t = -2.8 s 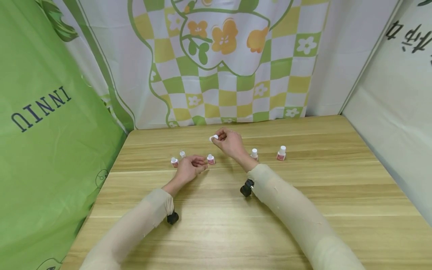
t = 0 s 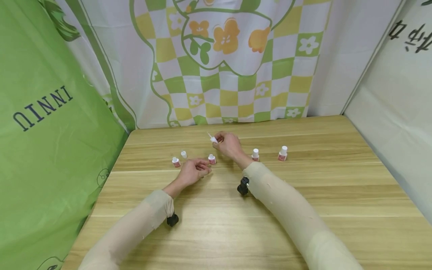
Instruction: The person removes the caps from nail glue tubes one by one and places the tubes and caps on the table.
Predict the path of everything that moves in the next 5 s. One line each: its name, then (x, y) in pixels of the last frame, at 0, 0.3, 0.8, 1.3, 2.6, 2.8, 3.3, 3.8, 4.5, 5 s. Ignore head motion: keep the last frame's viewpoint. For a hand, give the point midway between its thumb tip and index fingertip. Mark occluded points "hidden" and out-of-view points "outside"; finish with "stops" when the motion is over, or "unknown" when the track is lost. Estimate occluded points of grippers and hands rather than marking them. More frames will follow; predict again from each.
white brush cap: (214, 140) (213, 141) (214, 144) (214, 147) stops
right hand: (217, 142) (218, 144) (218, 145) (219, 149) (222, 149) (222, 149) (223, 151) (222, 153) (224, 157) (226, 160)

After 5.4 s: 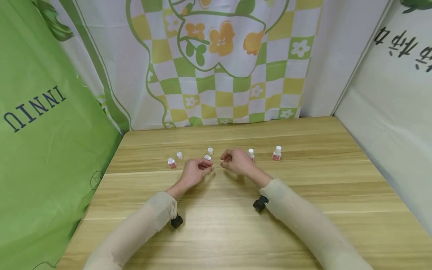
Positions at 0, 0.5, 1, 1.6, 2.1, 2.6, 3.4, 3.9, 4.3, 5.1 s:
left hand: (216, 166) (220, 165) (223, 164) (225, 164) (227, 164) (231, 163) (237, 162) (240, 162) (240, 162) (244, 160)
right hand: (225, 161) (229, 162) (232, 162) (235, 165) (237, 166) (242, 166) (247, 165) (250, 165) (252, 164) (256, 161)

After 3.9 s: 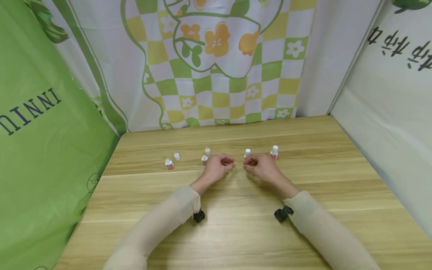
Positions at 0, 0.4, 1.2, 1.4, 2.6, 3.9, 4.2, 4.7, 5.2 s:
left hand: (237, 162) (238, 162) (242, 160) (242, 160) (247, 158) stops
right hand: (247, 165) (249, 164) (253, 161) (254, 160) (253, 153) (250, 152) stops

